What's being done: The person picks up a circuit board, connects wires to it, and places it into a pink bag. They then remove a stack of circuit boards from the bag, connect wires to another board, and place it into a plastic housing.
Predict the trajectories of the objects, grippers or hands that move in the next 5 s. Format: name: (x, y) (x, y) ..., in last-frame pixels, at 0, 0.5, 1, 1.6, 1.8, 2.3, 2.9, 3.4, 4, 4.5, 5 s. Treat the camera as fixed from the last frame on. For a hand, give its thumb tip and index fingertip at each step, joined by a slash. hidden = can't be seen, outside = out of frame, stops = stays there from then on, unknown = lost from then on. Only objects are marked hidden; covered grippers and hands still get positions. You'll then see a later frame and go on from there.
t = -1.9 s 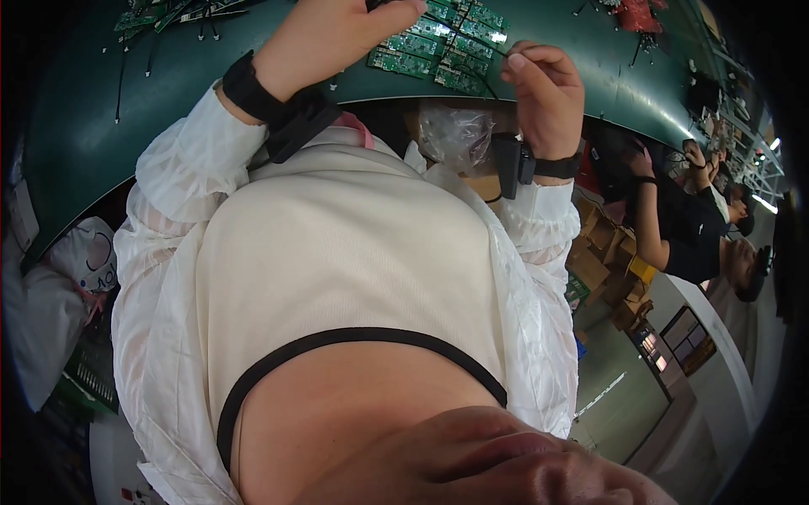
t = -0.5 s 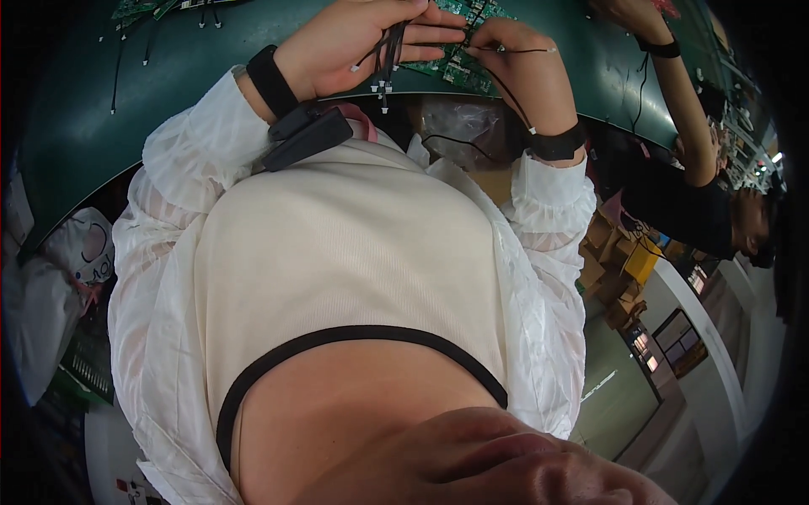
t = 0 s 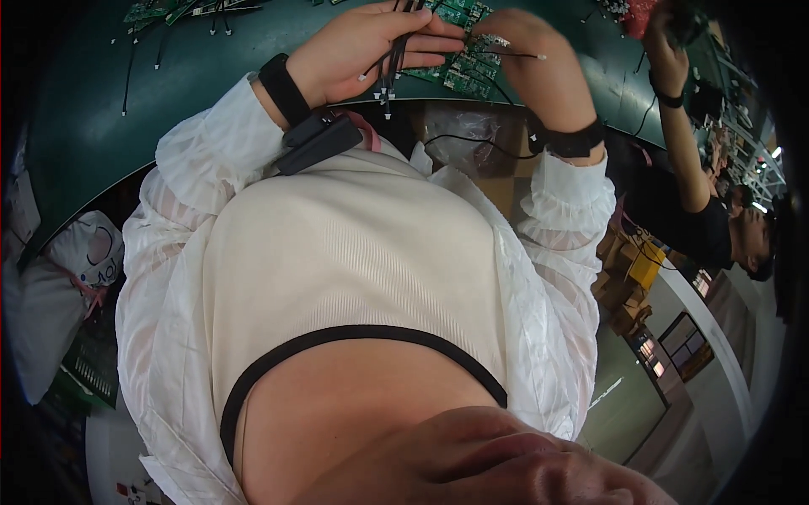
bundle of black wires: (396, 50) (393, 52) (390, 43) (391, 44) (391, 46) (380, 34) (377, 49) (383, 40) stops
black wire with white connectors: (508, 53) (480, 46) (538, 56) (519, 35) (498, 21) outside stops
black wire with white connectors: hidden hidden hidden hidden hidden hidden (439, 8) (431, 32) (533, 53) (500, 53) (496, 38)
left hand: (425, 13)/(445, 27) (431, 9)/(447, 29) outside/(440, 8) outside/(440, 8) outside/(438, 7) outside/(427, 3) (423, 23)/(444, 45) (427, 6)/(439, 27) outside/(441, 20) (410, 5)/(440, 24) (411, 6)/(441, 27)
right hand: (492, 40)/(487, 29) (486, 30)/(478, 20) (483, 45)/(484, 39) (490, 39)/(490, 30) (490, 32)/(488, 28) (530, 17)/(535, 5) outside (471, 62)/(469, 46) (510, 32)/(511, 30) (487, 27)/(494, 22) (488, 26)/(492, 20)

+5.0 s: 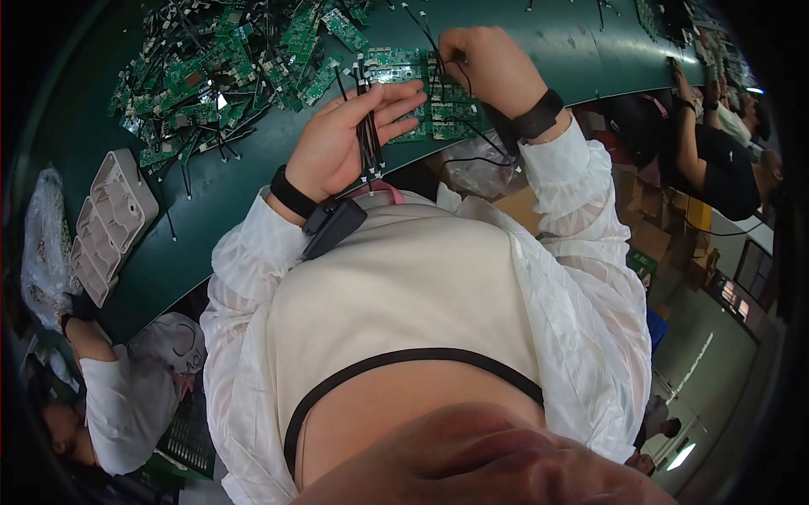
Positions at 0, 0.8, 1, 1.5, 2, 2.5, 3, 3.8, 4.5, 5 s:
green circuit board panel: (425, 96) (425, 96) (430, 96) (466, 54) stops
bundle of black wires: (367, 126) (357, 124) (343, 122) (358, 120) (395, 119) (385, 114) (371, 104) (400, 107) (399, 103) (400, 109)
black wire with white connectors: (463, 73) (448, 43) (448, 43) hidden hidden hidden hidden hidden hidden hidden
black wire with white connectors: hidden hidden hidden hidden (416, 102) (426, 97) (459, 67) (454, 36) hidden hidden
left hand: (376, 84)/(410, 90) (364, 79)/(402, 86) (344, 77)/(382, 80) (357, 70)/(393, 75) (419, 119)/(446, 127) (414, 93)/(436, 106) (390, 58)/(418, 71) (414, 76)/(434, 80) (412, 75)/(433, 82) (408, 79)/(433, 86)
right hand: (452, 64)/(452, 57) (468, 65)/(472, 46) (482, 75)/(486, 65) (547, 43)/(554, 35) (432, 88)/(426, 64) (457, 94)/(439, 80) (485, 60)/(480, 46) (458, 66)/(461, 60) (468, 54)/(476, 43) (469, 58)/(456, 46)

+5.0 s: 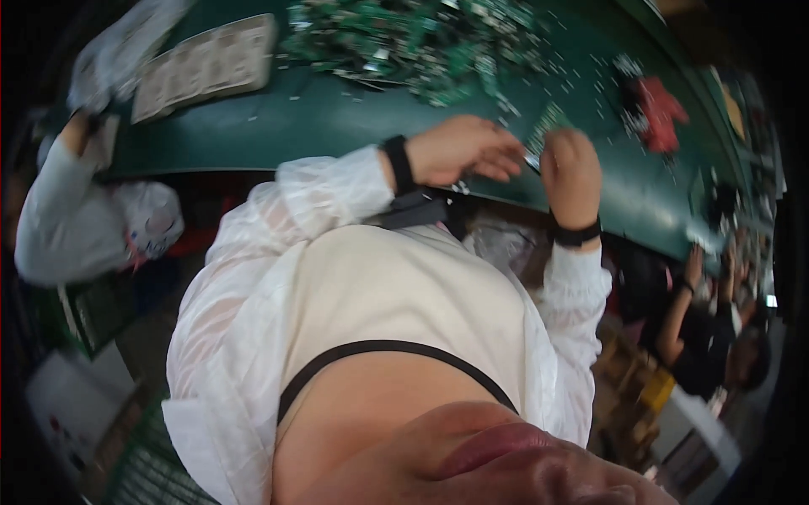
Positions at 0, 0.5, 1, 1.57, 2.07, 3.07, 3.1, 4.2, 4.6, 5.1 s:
black wire with white connectors: hidden (583, 144) (574, 143) (574, 129) (564, 142) (577, 117) (577, 117) hidden hidden hidden
black wire with white connectors: hidden hidden hidden hidden hidden (518, 140) (519, 144) (529, 150) (578, 160) (570, 145)
left hand: (507, 137)/(518, 153) (522, 137)/(534, 153) (521, 140)/(532, 156) unknown
right hand: (554, 149)/(551, 135) (554, 135)/(555, 130) (551, 135)/(556, 132) (550, 133)/(557, 131) (554, 136)/(554, 131) (538, 144)/(543, 127) (537, 148)/(542, 130) (567, 168)/(566, 163) (550, 152)/(552, 147) (552, 144)/(552, 138)

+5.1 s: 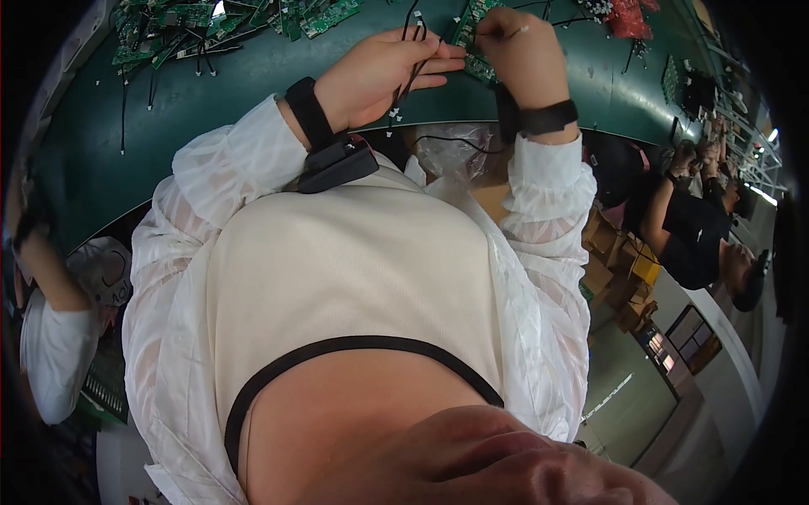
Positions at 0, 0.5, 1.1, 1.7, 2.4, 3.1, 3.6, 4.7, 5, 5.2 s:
bundle of black wires: (408, 72) (406, 70) (425, 59) (408, 34) (398, 58) (398, 54) (420, 49) (426, 70) stops
black wire with white connectors: hidden hidden (423, 76) (436, 70) (440, 30) (540, 57) (547, 74) (502, 15) stops
left hand: (436, 35)/(453, 46) (430, 35)/(446, 47) (449, 23)/(481, 36) outside/(460, 20) (432, 2)/(457, 17) outside (468, 42)/(460, 48) (452, 33)/(473, 46) stops
right hand: (485, 34)/(484, 27) (511, 43)/(515, 33) (422, 91)/(422, 81) (445, 118)/(435, 106) (463, 53)/(469, 27) (503, 41)/(527, 36) (489, 48)/(497, 26) (506, 11)/(502, 9) stops

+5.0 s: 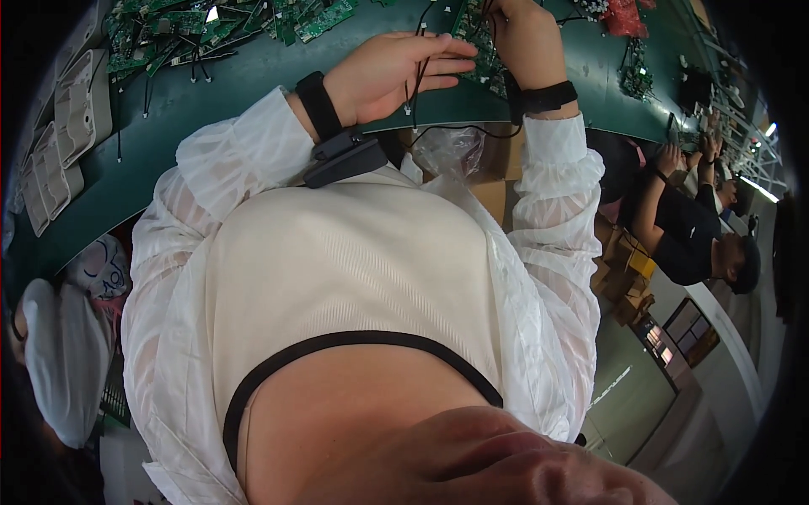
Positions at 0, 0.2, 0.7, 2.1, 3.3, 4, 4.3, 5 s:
bundle of black wires: (418, 71) (419, 72) (416, 74) (300, 112) (384, 36) hidden hidden hidden
black wire with white connectors: hidden hidden hidden (344, 127) (522, 77) (528, 14) (525, 19) outside
left hand: (444, 35)/(466, 48) (445, 36)/(467, 48) (445, 37)/(466, 49) (282, 90)/(311, 98) (435, 21)/(428, 18) (452, 101)/(454, 80) (442, 86)/(455, 64) (430, 83)/(458, 60)
right hand: (502, 10)/(501, 12) (499, 9)/(499, 10) outside/(489, 4) (391, 146)/(393, 144) (458, 57)/(458, 19) (501, 4)/outside (496, 5)/outside (495, 0)/(498, 2)

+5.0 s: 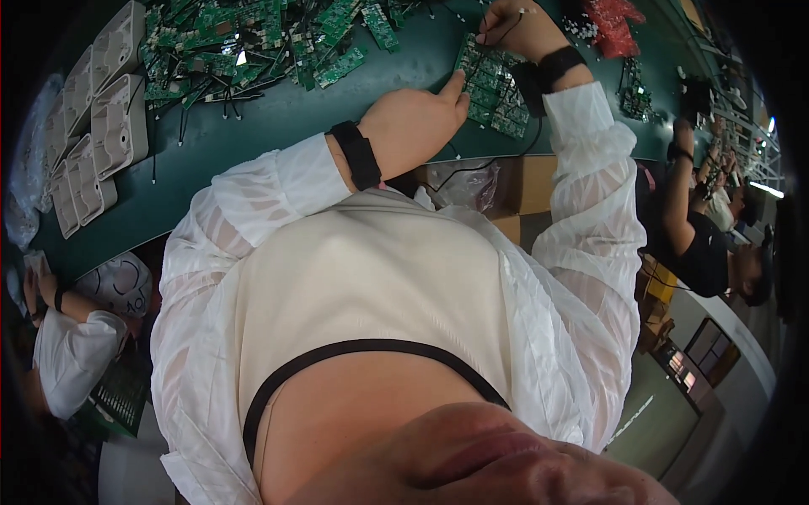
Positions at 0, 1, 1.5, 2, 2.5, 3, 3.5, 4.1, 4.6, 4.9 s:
green circuit board panel: (493, 87) (493, 87) (500, 88) (536, 77) (604, 27) (558, 18) stops
white plastic housing: (119, 122) (119, 122) (119, 122) (119, 122) (119, 122) (117, 120) (205, 183) (247, 149) (262, 142) (272, 140)
small circuit board with wire: hidden hidden hidden hidden hidden hidden hidden (494, 13) (449, 69) (392, 90)
left hand: (433, 121)/(458, 97) (560, 104)/(565, 97) (448, 99)/(450, 59) (471, 107)/(482, 71) (157, 137)/(127, 128) (140, 150)/(132, 148) (206, 234)/(200, 235) (242, 202)/(229, 180) (267, 192)/(207, 116) (281, 193)/(225, 112)
right hand: (491, 35)/(493, 37) (553, 117)/(539, 111) (606, 77)/(601, 75) (573, 105)/(567, 100) (610, 60)/(603, 59) outside outside (515, 21)/(492, 9) (454, 89)/(457, 83) (319, 136)/(308, 126)

